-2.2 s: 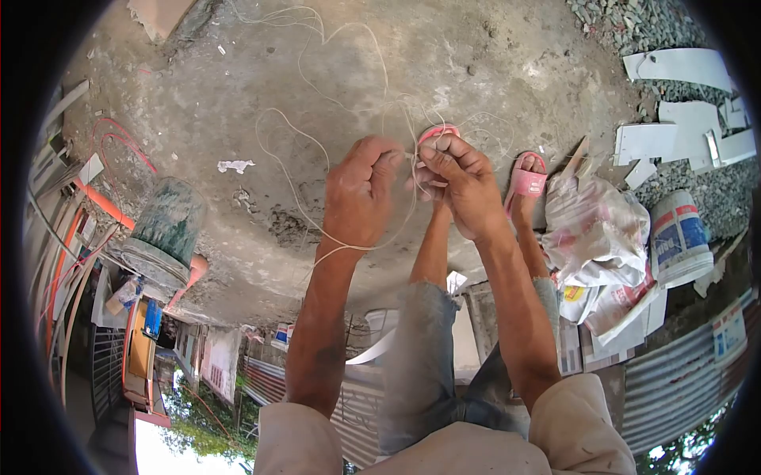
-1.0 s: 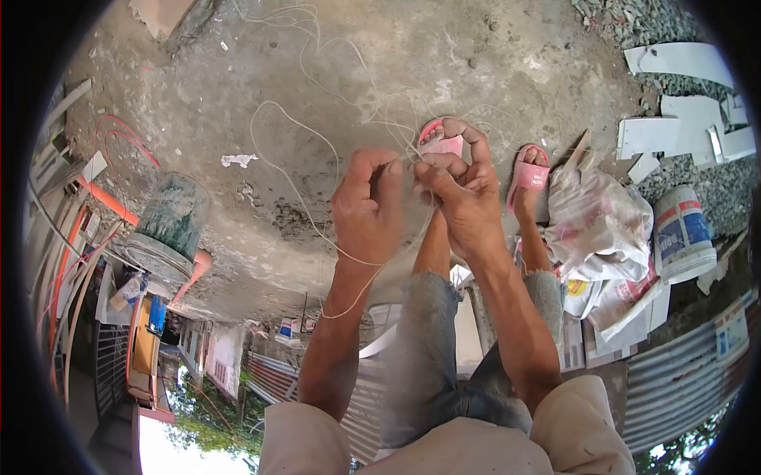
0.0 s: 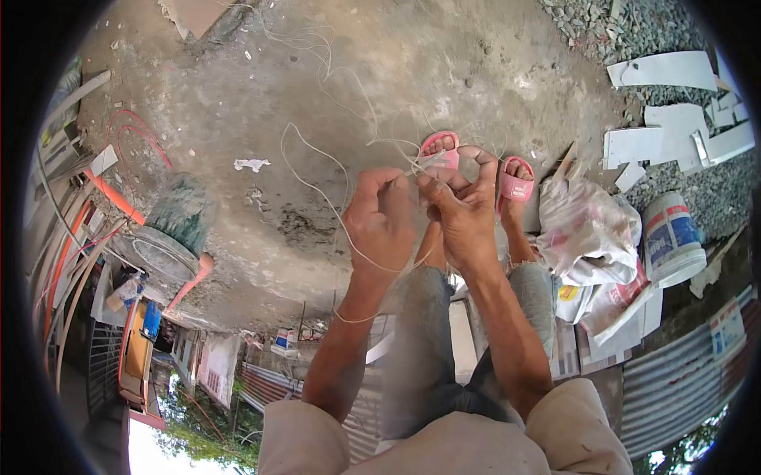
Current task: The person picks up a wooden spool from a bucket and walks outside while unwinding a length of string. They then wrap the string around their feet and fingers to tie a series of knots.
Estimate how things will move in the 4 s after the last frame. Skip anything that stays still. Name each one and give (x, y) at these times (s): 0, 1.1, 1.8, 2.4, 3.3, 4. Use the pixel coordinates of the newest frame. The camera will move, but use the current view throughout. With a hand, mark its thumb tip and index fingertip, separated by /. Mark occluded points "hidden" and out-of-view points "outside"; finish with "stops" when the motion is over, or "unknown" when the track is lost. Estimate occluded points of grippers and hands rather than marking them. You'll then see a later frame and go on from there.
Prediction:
length of white string: (414, 166) (451, 177) (449, 166) (411, 177) (352, 91) (411, 120)
left hand: (398, 180)/(397, 177) (470, 225)/(465, 219) (478, 255)/(467, 258) (416, 288)/(415, 298) (151, 106)/(157, 108) (154, 52)/(157, 47)
right hand: (426, 179)/(458, 153) (486, 209)/(509, 194) (498, 221)/(506, 228) (484, 172)/(491, 186) outside (168, 50)/(172, 59)

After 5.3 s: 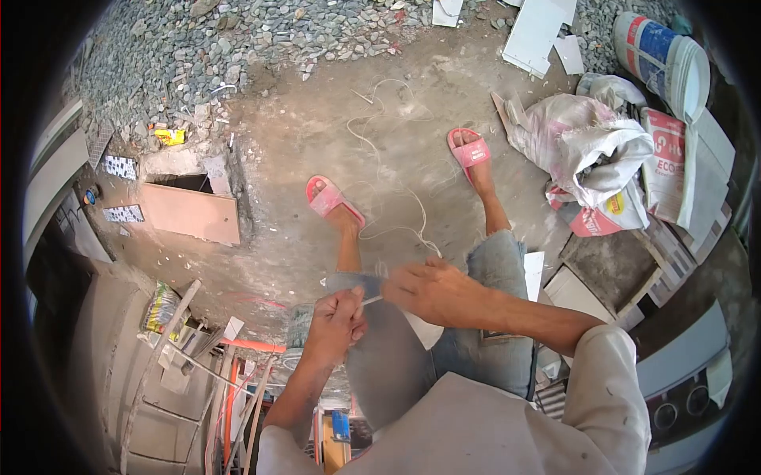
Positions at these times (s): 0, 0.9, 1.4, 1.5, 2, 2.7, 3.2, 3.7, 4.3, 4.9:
wooden string spool: (509, 115) (509, 115) (509, 114) (507, 114) (543, 203) (611, 445) outside outside outside outside
length of white string: (419, 232) (359, 131) (359, 131) (359, 131) (359, 131) (460, 278) outside outside outside outside
left hand: (358, 290)/(359, 313) (233, 325)/(239, 342) (423, 328)/(421, 333) (430, 306)/(429, 308) (524, 244)/(508, 234) outside unknown
right hand: (406, 300)/(399, 293) (400, 239)/(389, 208) (521, 110)/(524, 101) (519, 108)/(520, 104) (578, 208)/(578, 203) outside/(624, 474) unknown

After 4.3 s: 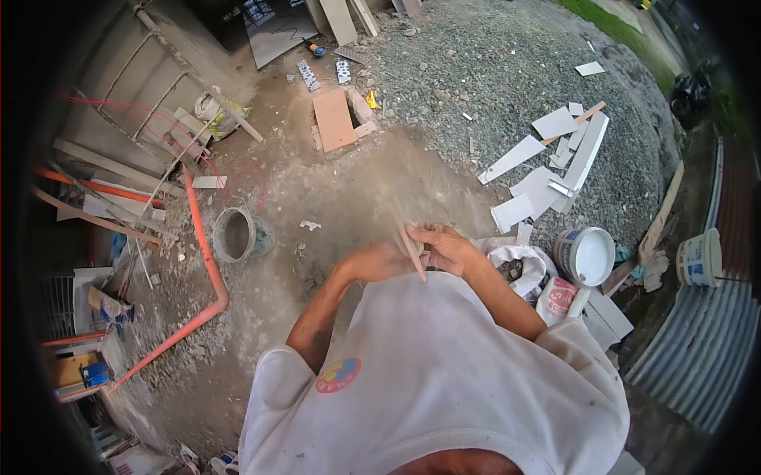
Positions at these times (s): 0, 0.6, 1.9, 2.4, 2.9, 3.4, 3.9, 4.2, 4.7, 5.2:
wooden string spool: (409, 243) (473, 193) (536, 133) (563, 153) (579, 123) (568, 124) (544, 157) (542, 164) (550, 116) (531, 125)
length of white string: (432, 221) (442, 248) (504, 214) (505, 236) (531, 233) (538, 228) (522, 213) (509, 216) (522, 211) (513, 217)
left hand: (404, 268)/(407, 266) (427, 271)/(426, 275) (509, 217)/(509, 220) (510, 244)/(500, 244) (525, 247)/(519, 256) (526, 239)/(522, 246) (522, 233)/(512, 241) (496, 209)/(493, 217) (501, 230)/(499, 236) (507, 243)/(496, 250)
right hand: (410, 224)/(401, 230) (489, 187)/(481, 191) (555, 129)/(541, 129) (578, 150)/(572, 153) (595, 126)/(590, 128) (580, 126)/(572, 127) (550, 150)/(551, 157) (556, 146)/(540, 146) (562, 116)/(554, 111) (545, 124)/(544, 121)

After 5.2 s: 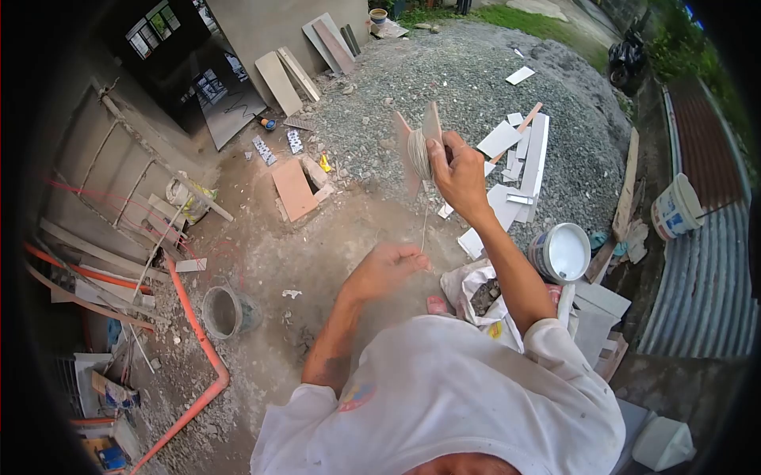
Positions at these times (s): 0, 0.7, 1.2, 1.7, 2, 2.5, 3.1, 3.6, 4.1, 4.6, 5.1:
wooden string spool: (419, 152) (375, 246) (376, 221) (398, 170) (422, 162) (427, 216) (401, 275) (405, 295) (394, 245) (405, 275) (405, 148)
length of white string: (424, 235) (339, 213) (340, 228) (361, 285) (387, 236) (395, 227) (381, 243) (369, 264) (375, 286) (361, 264) (381, 253)
left hand: (425, 258)/(420, 268) (326, 204)/(334, 213) (357, 220)/(364, 225) (386, 223)/(389, 233) (392, 234)/(393, 247) (374, 227)/(369, 231) (370, 230)/(369, 233) (352, 254)/(351, 255) (394, 269)/(396, 273) (349, 254)/(347, 255) (378, 246)/(389, 250)
right hand: (431, 146)/(434, 144) (382, 208)/(375, 220) (386, 189)/(377, 197) (410, 149)/(397, 162) (435, 154)/(436, 163) (434, 208)/(442, 209) (405, 269)/(398, 254) (405, 289)/(402, 286) (401, 226)/(397, 227) (403, 261)/(408, 255) (416, 135)/(387, 130)

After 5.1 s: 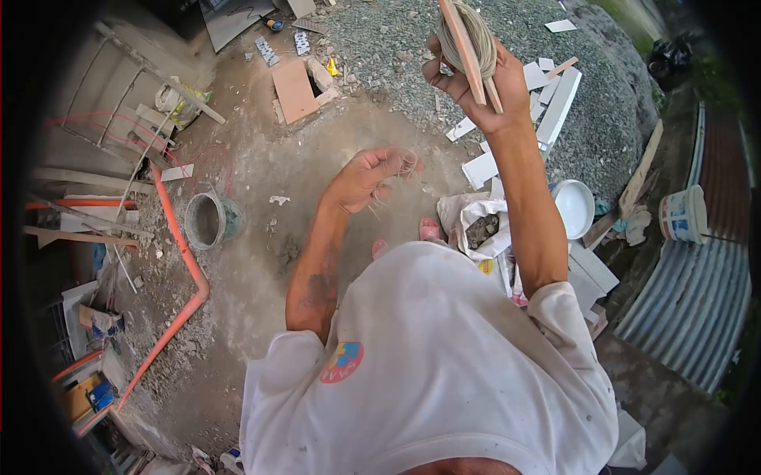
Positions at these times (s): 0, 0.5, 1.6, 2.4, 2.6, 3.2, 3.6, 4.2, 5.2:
wooden string spool: (467, 43) (635, 44) (470, 100) (468, 105) (476, 90) (497, 34) (519, 2) outside (540, 55)
length of white string: (407, 164) (397, 144) (399, 164) (394, 139) (386, 113) (424, 97) outside (557, 13) (514, 24)
left hand: (400, 155)/(412, 162) (326, 162)/(331, 170) (376, 158)/(374, 160) (358, 141)/(359, 145) (356, 109)/(355, 114) (404, 114)/(405, 109) outside (543, 37)/(541, 40) (510, 23)/(504, 31)
right hand: (485, 33)/(450, 16) (642, 49)/(636, 27) (481, 95)/(471, 87) (475, 100)/(466, 95) (483, 85)/(472, 80) (508, 28)/(493, 19) unknown

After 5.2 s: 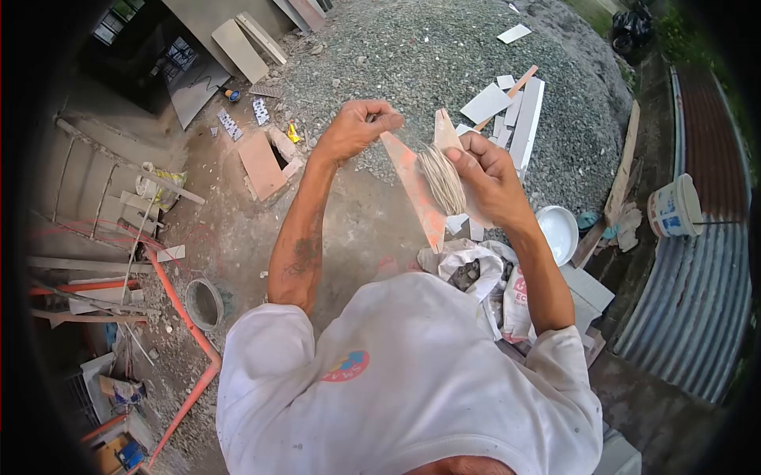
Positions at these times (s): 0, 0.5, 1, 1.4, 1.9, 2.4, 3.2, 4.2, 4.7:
wooden string spool: (436, 180) (407, 225) (395, 184) (438, 127) (433, 124) (433, 138) (382, 185) (398, 186) (393, 215)
length of white string: (407, 133) (373, 178) (362, 161) (402, 178) (403, 176) (401, 156) (350, 141) (373, 150) (365, 182)
left hand: (407, 124)/(403, 134) (365, 155)/(363, 165) (356, 155)/(355, 159) (382, 186)/(383, 192) (382, 169)/(381, 182) (390, 158)/(389, 163) (342, 126)/(345, 132) (365, 137)/(366, 143) (358, 164)/(356, 170)
right hand: (459, 140)/(450, 143) (417, 192)/(416, 192) (404, 169)/(413, 167) (440, 123)/(450, 123) (440, 114)/(448, 119) (439, 122)/(448, 126) (392, 149)/(391, 155) (410, 149)/(407, 153) (403, 192)/(408, 192)

